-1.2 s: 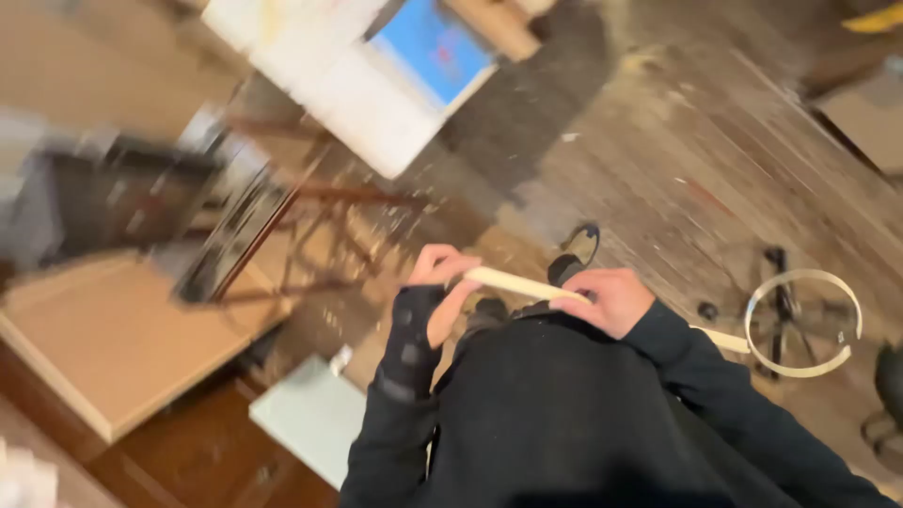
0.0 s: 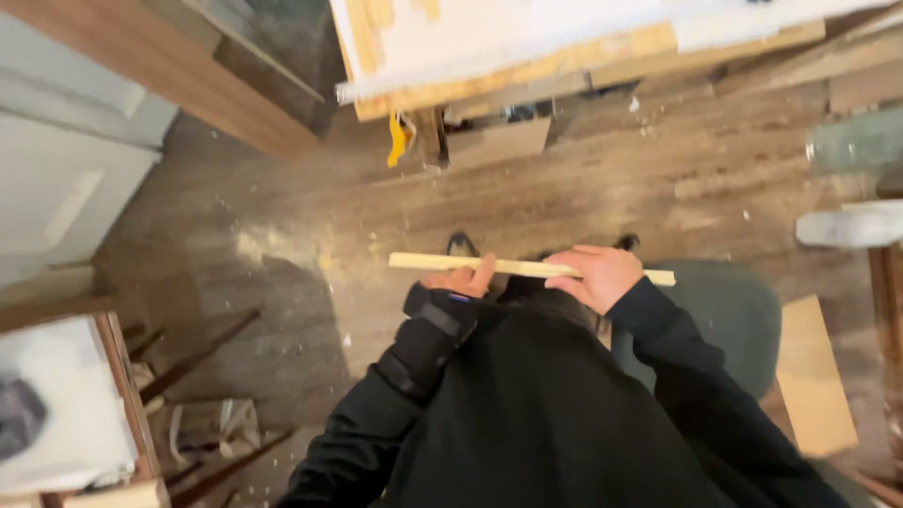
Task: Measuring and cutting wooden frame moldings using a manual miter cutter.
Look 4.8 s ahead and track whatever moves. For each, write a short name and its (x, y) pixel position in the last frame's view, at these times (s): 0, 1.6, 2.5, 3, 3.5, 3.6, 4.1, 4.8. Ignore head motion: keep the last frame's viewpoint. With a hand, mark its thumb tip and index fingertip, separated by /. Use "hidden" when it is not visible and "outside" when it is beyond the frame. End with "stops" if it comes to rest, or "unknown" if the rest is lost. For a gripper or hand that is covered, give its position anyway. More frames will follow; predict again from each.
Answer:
light wooden molding strip: (532, 268) (534, 72) (511, 72) (509, 78) (510, 78) (511, 77) (516, 71) (516, 86)
blue pen with red cap: hidden (644, 51) (604, 52) (603, 57) (602, 57) (603, 56) (618, 26) (673, 53)
left hand: (484, 289)/(486, 260) (495, 76)/(495, 79) (487, 69)/(485, 76) (488, 72)/(486, 77) (489, 71)/(486, 76) (488, 70)/(486, 76) (489, 83)/(486, 81) (479, 84)/(477, 74)
right hand: (549, 286)/(550, 265) (640, 51)/(620, 24) (591, 51)/(589, 43) (588, 56)/(590, 47) (588, 57)/(588, 47) (588, 58)/(589, 47) (594, 35)/(595, 3) (662, 42)/(685, 47)

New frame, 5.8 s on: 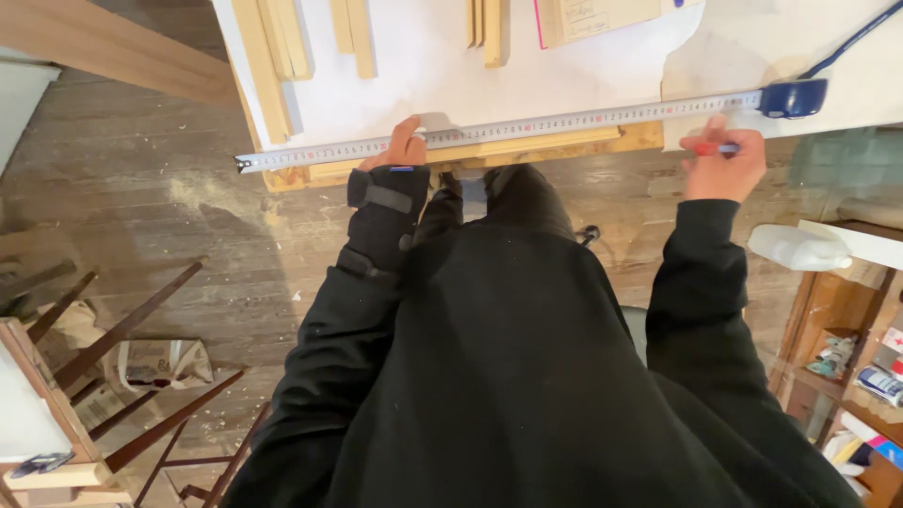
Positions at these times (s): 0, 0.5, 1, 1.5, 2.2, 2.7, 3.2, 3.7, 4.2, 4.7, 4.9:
blue pen with red cap: (717, 148) (772, 167) outside outside (698, 27) (659, 53) (687, 74) (667, 118) (676, 115) (733, 71) (818, 3)
left hand: (416, 143)/(417, 135) (408, 142)/(414, 140) (416, 151)/(419, 154) (413, 158)/(419, 156) (414, 152)/(419, 156) (417, 150)/(422, 155) (414, 156)/(418, 156) (410, 160)/(408, 152) (410, 167)/(409, 154) (421, 160)/(419, 151) (417, 157)/(425, 151)
right hand: (718, 119)/(718, 139) (782, 126)/(732, 116) outside outside (678, 40)/(671, 41) (637, 71)/(640, 81) (649, 79)/(651, 79) (630, 123)/(629, 124) (639, 116)/(636, 118) (696, 61)/(692, 55) outside

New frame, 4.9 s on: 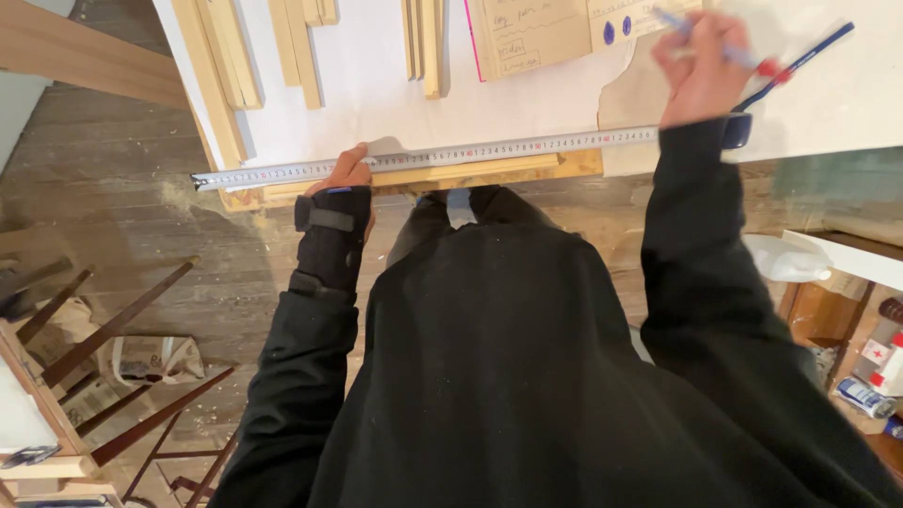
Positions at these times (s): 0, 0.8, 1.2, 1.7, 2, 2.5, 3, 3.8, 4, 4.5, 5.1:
blue pen with red cap: (721, 47) (752, 2) (729, 1) outside (745, 3) (753, 5) (634, 111) (612, 146) (635, 145) (686, 106) outside
right hand: (703, 27)/(702, 18) outside outside outside outside outside (598, 111)/(590, 106) (572, 147)/(573, 141) (598, 142)/(599, 137) (661, 99)/(657, 85) outside

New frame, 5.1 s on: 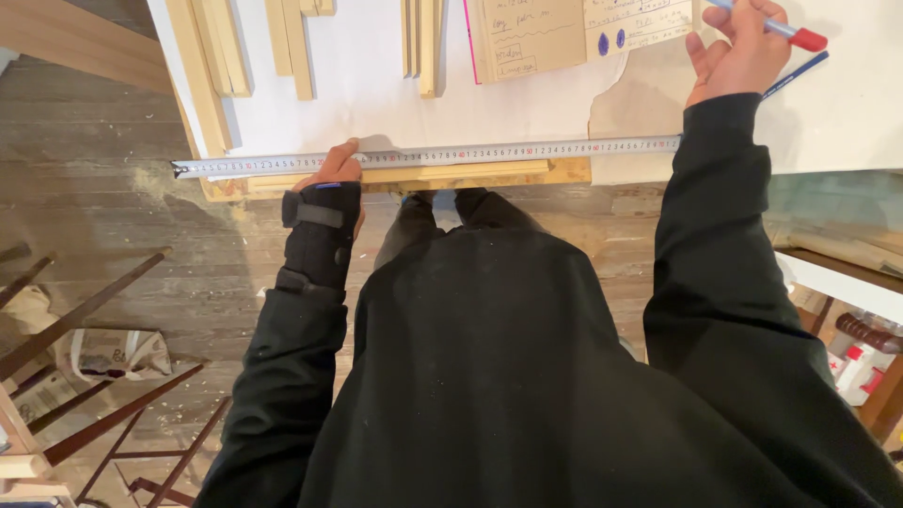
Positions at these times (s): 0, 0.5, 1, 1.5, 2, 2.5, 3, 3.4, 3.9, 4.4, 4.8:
blue pen with red cap: (766, 23) (769, 10) (749, 15) (746, 23) (745, 34) (598, 165) (580, 167) stops
right hand: (750, 4)/outside outside (719, 0)/outside (727, 10)/(732, 4) (707, 26)/(721, 19) (563, 161)/(568, 156) (549, 166)/(551, 160) stops

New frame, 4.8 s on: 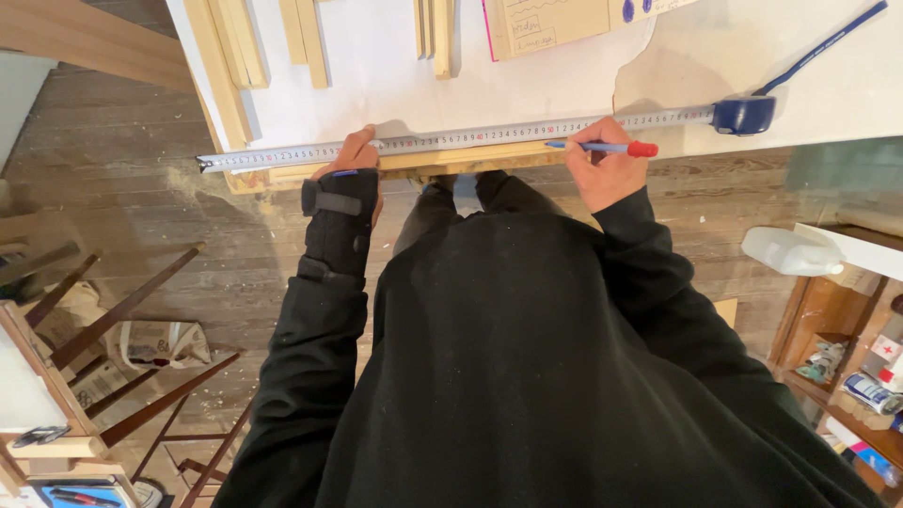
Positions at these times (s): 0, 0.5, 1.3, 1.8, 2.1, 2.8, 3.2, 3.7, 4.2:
blue pen with red cap: (601, 147) (602, 144) (607, 147) (608, 148) (607, 146) (601, 148) (594, 151) (590, 156) (710, 141)
right hand: (571, 146)/(573, 143) (568, 143)/(573, 141) (575, 144)/(577, 142) (575, 143)/(578, 143) (574, 144)/(578, 143) (568, 145)/(570, 143) (559, 146)/(562, 145) (557, 150)/(559, 147) (683, 124)/(690, 123)

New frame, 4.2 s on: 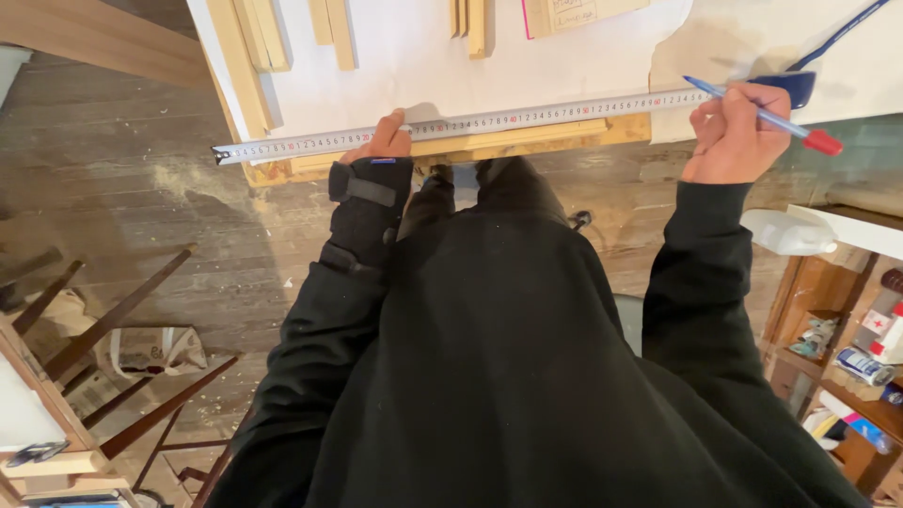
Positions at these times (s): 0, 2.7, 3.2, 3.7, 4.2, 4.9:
light wooden molding strip: (449, 147) (401, 148) (394, 148) stops
blue pen with red cap: (763, 114) hidden hidden (795, 85) stops
extended tape measure with blue case: (514, 119) hidden hidden (536, 113) stops
left hand: (401, 138)/(402, 144) (348, 141)/(343, 125) (338, 142)/(341, 144) (337, 141)/(337, 121) (329, 146)/(332, 126) (327, 148)/(331, 125)

